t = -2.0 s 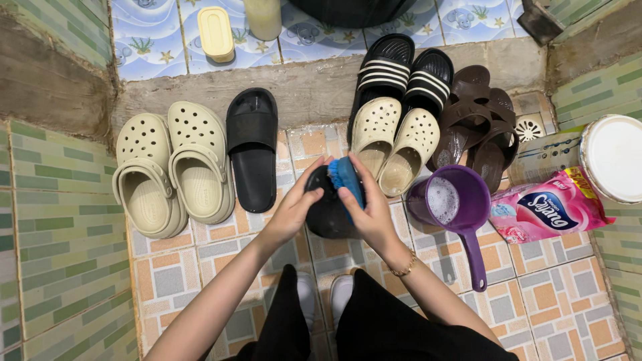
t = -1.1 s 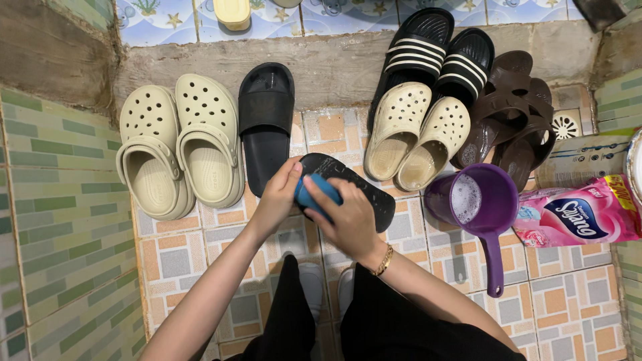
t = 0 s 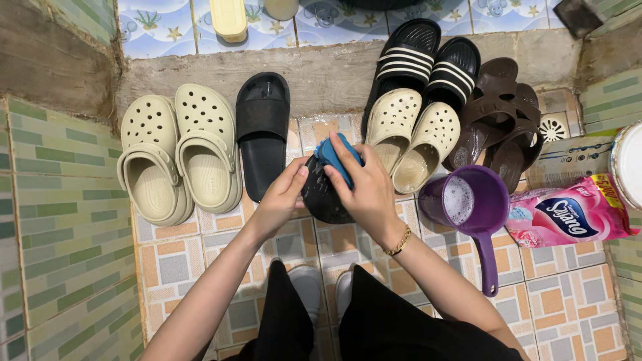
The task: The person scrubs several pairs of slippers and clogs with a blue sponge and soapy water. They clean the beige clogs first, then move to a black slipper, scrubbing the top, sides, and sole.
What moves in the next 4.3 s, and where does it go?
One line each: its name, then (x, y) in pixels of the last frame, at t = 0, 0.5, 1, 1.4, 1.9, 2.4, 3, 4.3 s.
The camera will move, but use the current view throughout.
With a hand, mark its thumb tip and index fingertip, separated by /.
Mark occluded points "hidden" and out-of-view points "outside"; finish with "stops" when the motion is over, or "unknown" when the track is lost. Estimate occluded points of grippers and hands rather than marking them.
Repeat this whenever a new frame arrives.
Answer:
black slide slipper: (331, 193) (330, 186) (337, 186) (334, 191) (319, 196) (306, 192) (310, 197) (320, 185)
blue scrubbing sponge: (338, 155) (345, 167) (350, 181) (357, 187) (353, 176) (337, 170) (319, 183) (323, 173)
left hand: (304, 169)/(319, 162) (296, 169)/(310, 164) (291, 164)/(303, 163) (289, 166)/(300, 165) (292, 180)/(288, 180) (279, 181)/(275, 176) (290, 189)/(279, 185) (303, 194)/(292, 172)
right hand: (328, 170)/(333, 132) (336, 179)/(345, 145) (339, 192)/(348, 159) (348, 195)/(357, 164) (347, 182)/(357, 153) (332, 180)/(338, 147) (310, 197)/(315, 165) (315, 184)/(319, 153)

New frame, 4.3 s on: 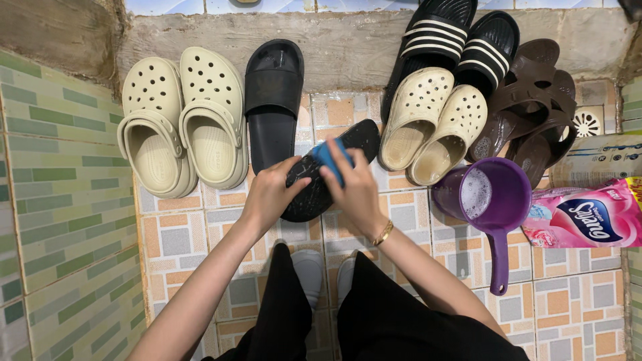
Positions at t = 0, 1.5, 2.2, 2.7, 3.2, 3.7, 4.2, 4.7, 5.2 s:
blue scrubbing sponge: (332, 158) (326, 189) (346, 172) (353, 160) (354, 146) (355, 134) (361, 135) (365, 155) (371, 164)
left hand: (309, 180)/(299, 155) (288, 159)/(290, 156) (318, 194)/(294, 149) (321, 210)/(306, 149) (324, 208)/(311, 149) (323, 208)/(302, 149) (324, 207)/(302, 146) (319, 214)/(301, 148) (321, 207)/(300, 145)
right hand: (323, 170)/(328, 138) (320, 208)/(322, 175) (337, 184)/(343, 155) (344, 175)/(348, 147) (346, 160)/(350, 131) (345, 147)/(353, 116) (351, 147)/(360, 116) (354, 167)/(364, 137) (359, 176)/(373, 147)

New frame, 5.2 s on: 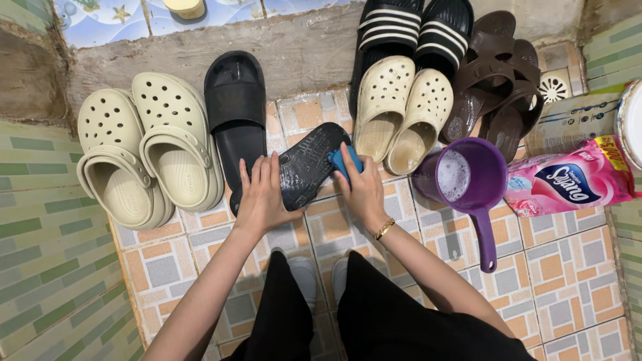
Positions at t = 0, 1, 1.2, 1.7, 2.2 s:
blue scrubbing sponge: (345, 160) (334, 142) (300, 170) (316, 173) (352, 165)
left hand: (303, 211)/(270, 152) (300, 215)/(274, 158) (300, 217)/(277, 160) (305, 218)/(275, 160) (325, 163)/(313, 139)
right hand: (335, 174)/(343, 143) (326, 158)/(331, 126) (297, 188)/(289, 158) (311, 191)/(307, 160) (344, 174)/(354, 144)

